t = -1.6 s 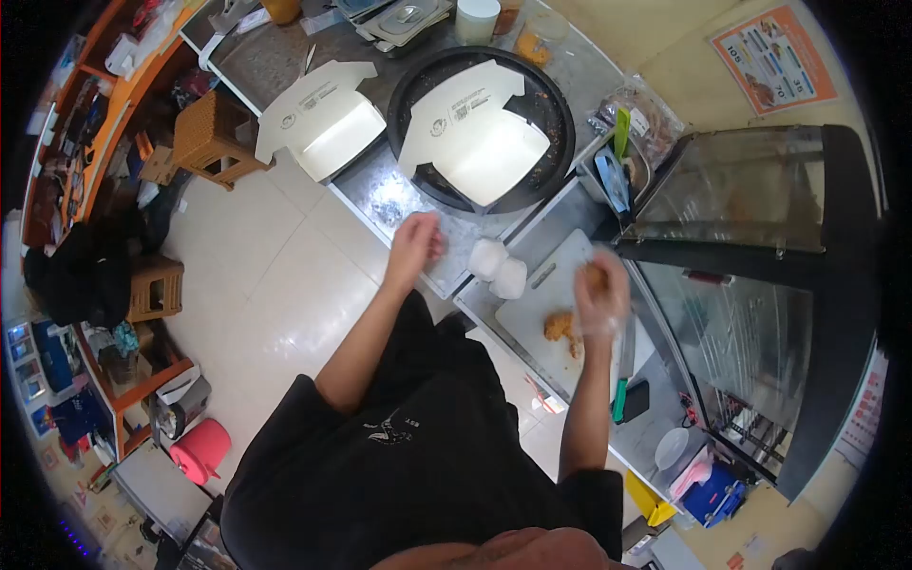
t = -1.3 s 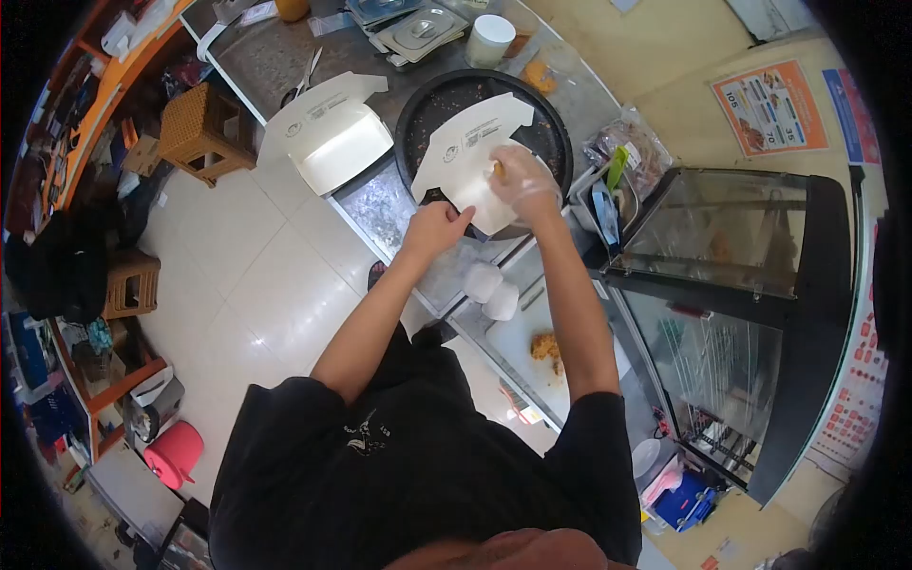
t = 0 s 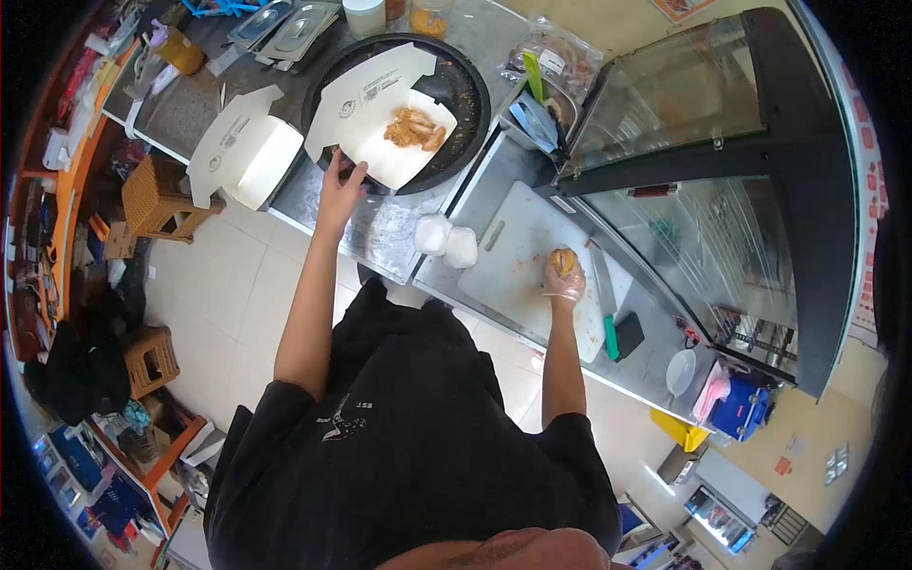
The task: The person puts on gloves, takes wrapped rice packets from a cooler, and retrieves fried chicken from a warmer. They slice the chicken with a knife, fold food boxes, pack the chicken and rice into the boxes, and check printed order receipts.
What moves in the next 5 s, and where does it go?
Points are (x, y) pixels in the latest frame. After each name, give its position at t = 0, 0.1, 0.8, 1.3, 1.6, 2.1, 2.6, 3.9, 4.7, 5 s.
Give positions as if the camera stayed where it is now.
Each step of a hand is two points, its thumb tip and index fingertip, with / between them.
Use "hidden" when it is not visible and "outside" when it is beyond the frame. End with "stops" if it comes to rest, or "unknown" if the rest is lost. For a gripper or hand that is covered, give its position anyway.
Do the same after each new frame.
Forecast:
paper takeaway box: (385, 121) (382, 122) (380, 132) (380, 132) (380, 132) (380, 132) (380, 132) (391, 122) (204, 249) (206, 225)
paper takeaway box: (248, 150) (248, 150) (237, 162) (259, 154) (261, 152) (251, 156) (254, 147) (235, 151) (233, 151) (205, 113)
sliced fried chicken portion: (415, 130) (415, 130) (415, 130) (415, 130) (415, 130) (415, 130) (415, 130) (415, 130) (236, 228) (240, 207)
sliced fried chicken portion: (563, 262) (568, 263) (259, 148) (276, 143) (276, 143) (276, 143) (276, 143) (276, 143) (276, 142) (253, 115)
white wrapped rice packet: (433, 235) (433, 235) (433, 235) (433, 235) (435, 238) (356, 236) (254, 179) (254, 179) (252, 177) (228, 148)
white wrapped rice packet: (460, 247) (460, 247) (460, 247) (460, 247) (460, 247) (460, 247) (460, 247) (377, 155) (208, 275) (205, 246)
left hand: (365, 166)/(342, 150) (360, 167)/(342, 151) (226, 203)/(220, 209) (249, 198)/(239, 195) (250, 195)/(235, 192) (247, 196)/(231, 191) (239, 193)/(240, 190) (357, 147)/(357, 144) (186, 292)/(192, 275) (178, 256)/(193, 243)
right hand: (552, 256)/(562, 254) (555, 256)/(565, 254) (222, 164)/(228, 141) (243, 185)/(234, 152) (414, 246)/(432, 215) (325, 249)/(322, 215) (228, 198)/(220, 188) (364, 157)/(357, 135) (257, 180)/(285, 161) (242, 151)/(258, 142)

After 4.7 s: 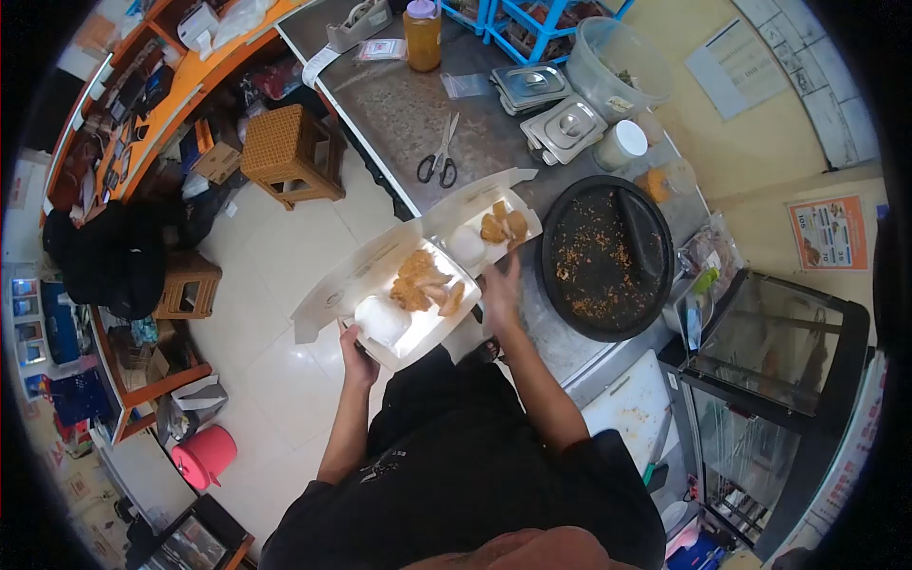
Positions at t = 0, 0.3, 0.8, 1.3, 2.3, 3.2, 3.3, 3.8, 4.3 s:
paper takeaway box: (396, 296) (413, 275) (485, 260) (496, 223) stops
paper takeaway box: (484, 225) (460, 157) stops
sliced fried chicken portion: (426, 284) (442, 269) (501, 253) (510, 218) stops
sliced fried chicken portion: (503, 225) (485, 171) stops
white wrapped rice packet: (466, 245) (450, 189) stops
white wrapped rice packet: (380, 318) (393, 289) (436, 262) (475, 239) stops
left hand: (354, 328)/(357, 305) (362, 286)/(375, 274) (449, 273)/(443, 261) (451, 262)/(426, 247) (678, 398)/(676, 407) (676, 402)/(667, 393) (666, 401)/(666, 395) (440, 382)/(441, 373) (375, 357)/(377, 354)
right hand: (488, 264)/(509, 253) (493, 231)/(498, 222) (537, 324)/(535, 314) (576, 384)/(594, 370) (660, 464)/(686, 452) (733, 491)/(741, 492) (733, 496)/(739, 496) (709, 490)/(709, 489) (615, 410)/(618, 401)

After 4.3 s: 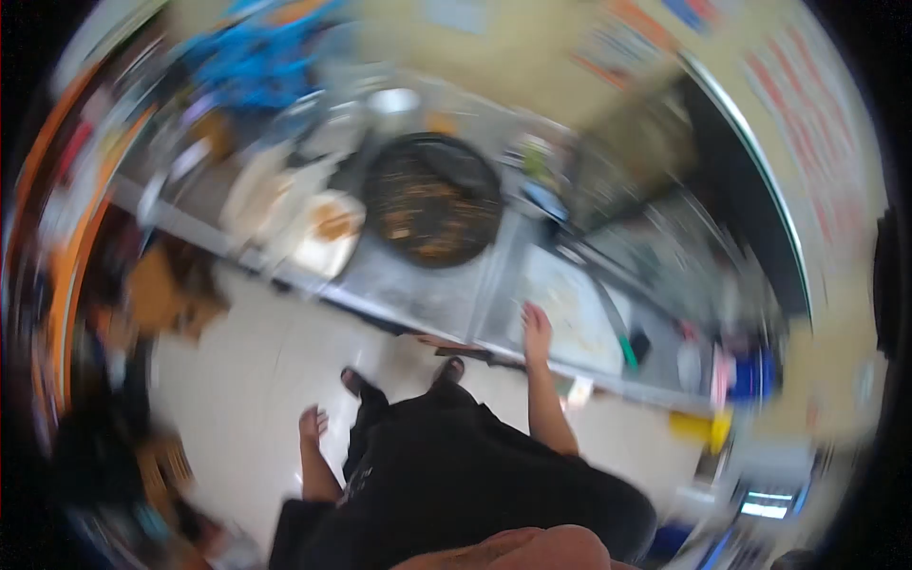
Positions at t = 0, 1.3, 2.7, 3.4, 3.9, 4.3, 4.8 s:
paper takeaway box: (322, 231) (322, 231) (314, 234) (320, 224) (314, 210) (303, 195) (303, 195)
left hand: (314, 405)/(316, 403) (407, 372)/(400, 369) (303, 292)/(299, 278) (304, 266)/(293, 249) (267, 278)/(269, 285) (241, 342)/(246, 350) (191, 314)/(198, 309)
right hand: (530, 311)/(529, 303) (733, 328)/(741, 324) (296, 282)/(295, 268) (303, 261)/(304, 256) (295, 248)/(298, 246) (320, 205)/(316, 201) (175, 148)/(173, 150)

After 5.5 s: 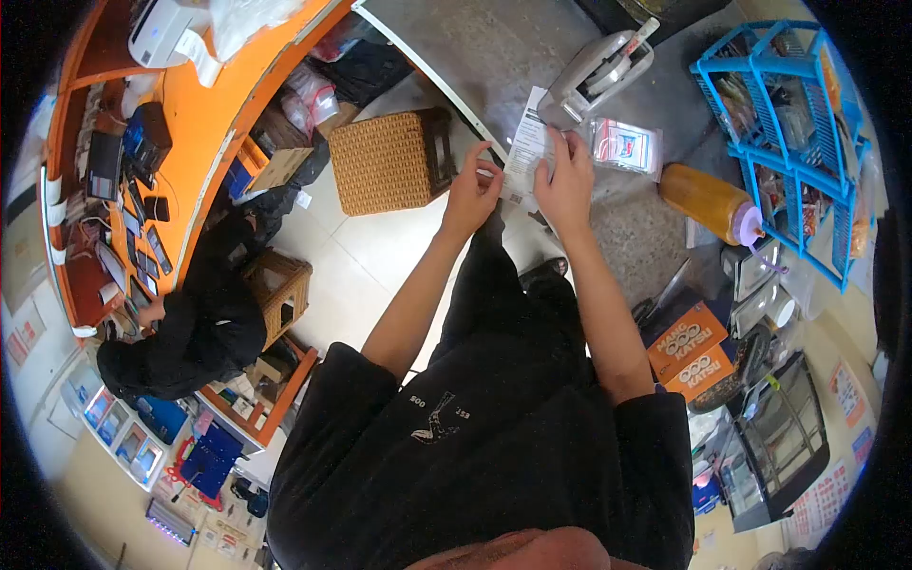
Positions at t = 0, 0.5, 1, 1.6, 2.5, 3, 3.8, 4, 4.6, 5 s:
white wrapped rice packet: hidden hidden hidden hidden hidden hidden (657, 335) (675, 370) (649, 409) (638, 358)
left hand: (502, 177)/(489, 145) (518, 164)/(526, 138) (517, 176)/(529, 135) (518, 170)/(528, 135) (541, 246)/(540, 239) (515, 286)/(516, 275) (601, 351)/(603, 339) (644, 396)/(655, 370) (660, 447)/(670, 420) (652, 388)/(655, 364)
right hand: (545, 162)/(552, 127) (546, 175)/(544, 147) (563, 177)/(564, 152) (556, 200)/(558, 173) (606, 290)/(605, 270) (709, 444)/(709, 436) (663, 354)/(682, 347) (680, 396)/(702, 389) (664, 362)/(675, 343) (679, 361)/(693, 357)

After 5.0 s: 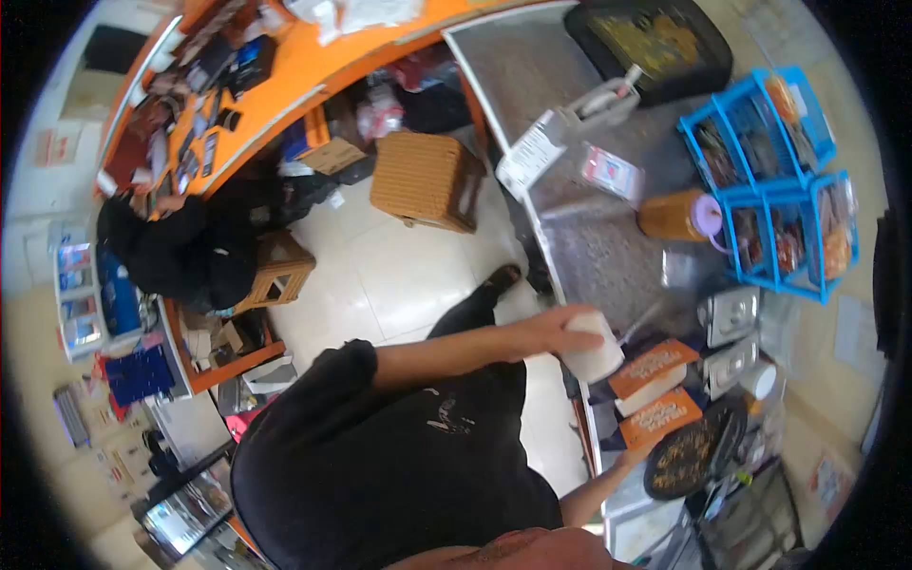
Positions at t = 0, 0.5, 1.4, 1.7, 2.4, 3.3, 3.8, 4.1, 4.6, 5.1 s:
white wrapped rice packet: (590, 346) (584, 508) outside outside outside outside outside outside outside hidden
white wrapped rice packet: hidden (594, 540) outside outside outside outside outside outside outside hidden
left hand: (599, 344)/(606, 334) (603, 513)/(607, 501) outside outside outside outside outside outside outside outside
right hand: (640, 422)/(657, 425) (593, 534)/(610, 544) outside outside outside outside outside outside outside outside

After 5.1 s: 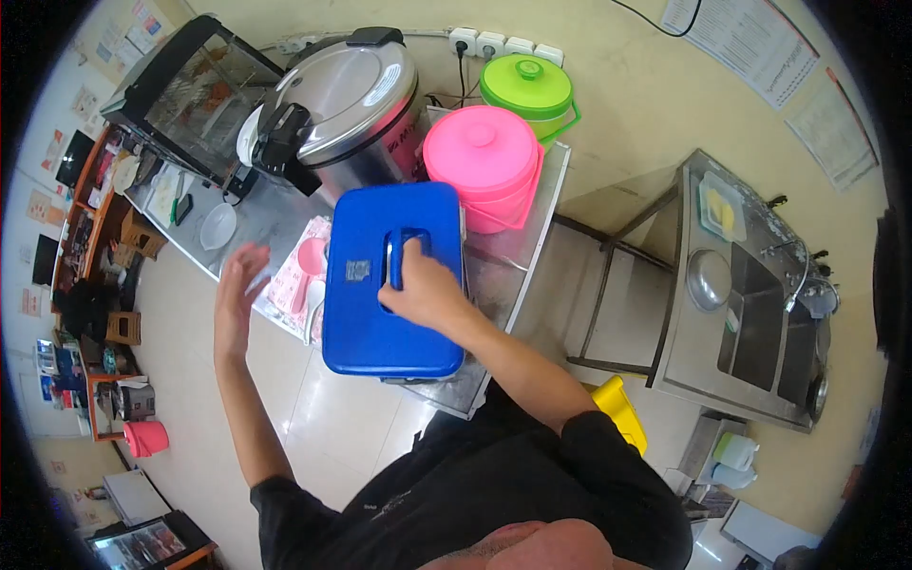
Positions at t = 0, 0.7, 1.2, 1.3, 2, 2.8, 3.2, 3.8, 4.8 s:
blue cooler lid: (395, 278) (390, 301) stops
round green lid: (526, 83) (521, 84) (431, 148) (406, 220) (347, 353) (310, 242) stops
orange-tinted wrapped rice packet: hidden hidden (529, 56) (529, 56) (519, 88) (537, 71) (548, 80) (512, 92) (480, 158)
left hand: (236, 266)/(254, 246) (367, 208)/(360, 201) (386, 185)/(360, 218) (369, 210)/(363, 218) (310, 380)/(315, 378) (328, 305)/(296, 311) (319, 284)/(314, 291) (528, 107)/(482, 119) (481, 165)/(464, 178)
right hand: (390, 286)/(412, 257) (520, 74)/(510, 62) (493, 77)/(472, 57) (506, 74)/(490, 57) (531, 90)/(506, 79) (541, 49)/(517, 57) (552, 59)/(526, 66) (536, 115)/(496, 84) (488, 109)/(494, 111)

